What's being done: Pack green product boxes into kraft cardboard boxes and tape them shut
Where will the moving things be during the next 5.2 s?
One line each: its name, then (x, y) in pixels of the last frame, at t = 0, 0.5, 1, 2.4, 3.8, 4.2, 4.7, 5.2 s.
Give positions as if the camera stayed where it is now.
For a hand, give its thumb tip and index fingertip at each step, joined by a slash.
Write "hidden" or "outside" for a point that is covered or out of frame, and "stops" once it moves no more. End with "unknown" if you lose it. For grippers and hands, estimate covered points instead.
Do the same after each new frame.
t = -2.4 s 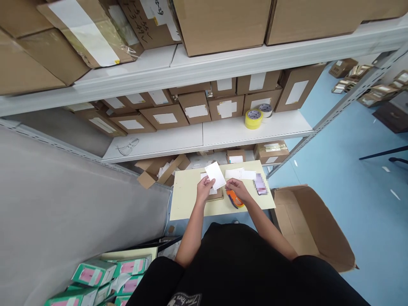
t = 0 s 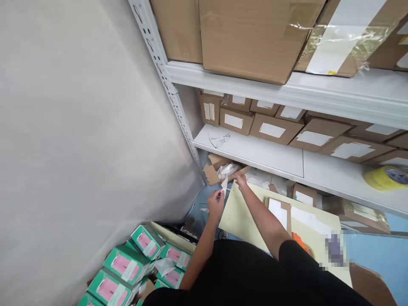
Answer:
white adhesive label: (224, 184) (264, 194) (279, 213) (276, 214) hidden hidden hidden hidden
small kraft cardboard box: (278, 216) (278, 216) (278, 216) (269, 211) (269, 206) (323, 247) (374, 297) outside
left hand: (223, 191)/(225, 192) (266, 210)/(266, 207) (276, 220)/(269, 220) (271, 222)/(268, 211) unknown
right hand: (233, 172)/(235, 174) (268, 203)/(268, 205) (284, 225)/(283, 227) (280, 236)/(277, 228) (282, 228)/(279, 222) (358, 288)/(352, 276) outside outside

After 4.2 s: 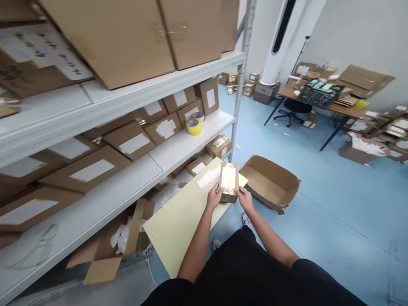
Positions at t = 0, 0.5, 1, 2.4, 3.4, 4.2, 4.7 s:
small kraft cardboard box: (229, 181) (258, 170) (262, 183) stops
orange and blue tape dispenser: (220, 197) (220, 197) (220, 197) (220, 198) (219, 192) (192, 207) (196, 191)
left hand: (222, 187)/(221, 180) (259, 162)/(258, 158) (244, 153)/(242, 150) (199, 208)/(197, 205) (203, 213)/(201, 210) (180, 205)/(185, 206) (182, 186)/(186, 188)
right hand: (236, 190)/(234, 185) (270, 169)/(267, 169) (261, 156)/(259, 154) (220, 195)/(218, 192) (221, 196)/(219, 194) (199, 214)/(195, 206) (202, 197)/(200, 191)

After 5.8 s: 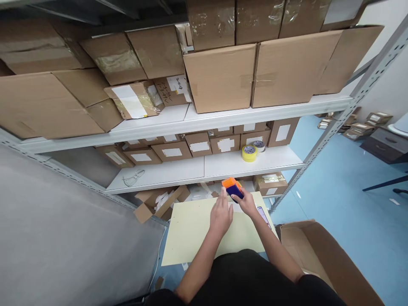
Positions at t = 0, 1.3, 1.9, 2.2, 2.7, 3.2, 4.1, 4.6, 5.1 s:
orange and blue tape dispenser: (233, 190) (227, 165) (229, 164) (234, 164) stops
left hand: (229, 204)/(226, 188) (198, 207)/(196, 195) (192, 207)/(189, 197) (184, 212)/(181, 204) (136, 277)/(129, 269) outside outside outside outside
right hand: (232, 194)/(234, 192) (230, 170)/(227, 164) (230, 168)/(230, 162) (215, 181)/(214, 174) (168, 238)/(168, 232) outside outside outside outside

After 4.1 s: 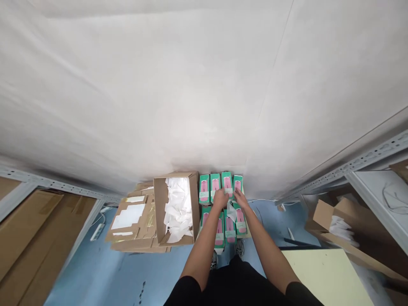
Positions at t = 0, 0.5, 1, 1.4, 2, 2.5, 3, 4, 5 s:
green product box: (227, 182) (229, 182) (238, 196) (273, 233) outside outside outside outside outside
left hand: (227, 194)/(226, 189) (227, 193)/(226, 187) (233, 205)/(233, 197) (266, 244)/(265, 230) outside outside outside outside outside
right hand: (232, 191)/(232, 188) (230, 190)/(233, 184) (240, 203)/(241, 199) (274, 243)/(276, 239) outside outside outside outside outside

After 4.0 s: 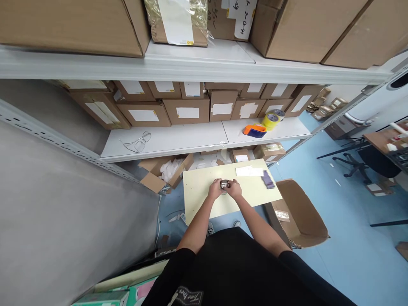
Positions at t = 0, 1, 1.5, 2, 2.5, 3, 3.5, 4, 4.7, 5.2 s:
light blue tumbler: (224, 184) (227, 182) (238, 172) (231, 179) (237, 168) (239, 166) (236, 168) (235, 169) (230, 176) (225, 178)
left hand: (224, 192)/(224, 179) (223, 193)/(222, 182) (226, 194)/(221, 178) (238, 172)/(231, 159) (240, 155)/(229, 141) (244, 163)/(229, 141) (243, 163)/(230, 143) (238, 161)/(227, 145) (232, 166)/(230, 160) (227, 175)/(225, 166)
right hand: (226, 188)/(227, 184) (226, 185)/(230, 179) (242, 166)/(245, 161) (238, 169)/(239, 165) (238, 176)/(242, 158) (236, 180)/(246, 159) (236, 182)/(248, 160) (234, 181)/(244, 161) (228, 188)/(236, 170) (233, 184)/(234, 181)

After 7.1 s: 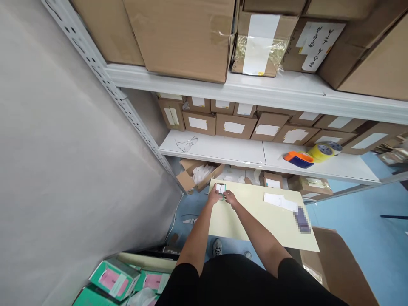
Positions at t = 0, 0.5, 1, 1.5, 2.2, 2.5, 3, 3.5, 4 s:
orange and blue tape dispenser: (298, 160) (298, 160) (301, 157) (299, 162) (289, 216) (289, 228) stops
left hand: (220, 189)/(216, 184) (252, 189)/(250, 180) (283, 196)/(275, 186) (286, 200)/(277, 190) (289, 208)/(282, 200) (281, 217)/(274, 209) (277, 222)/(270, 213) (229, 250)/(223, 238) outside

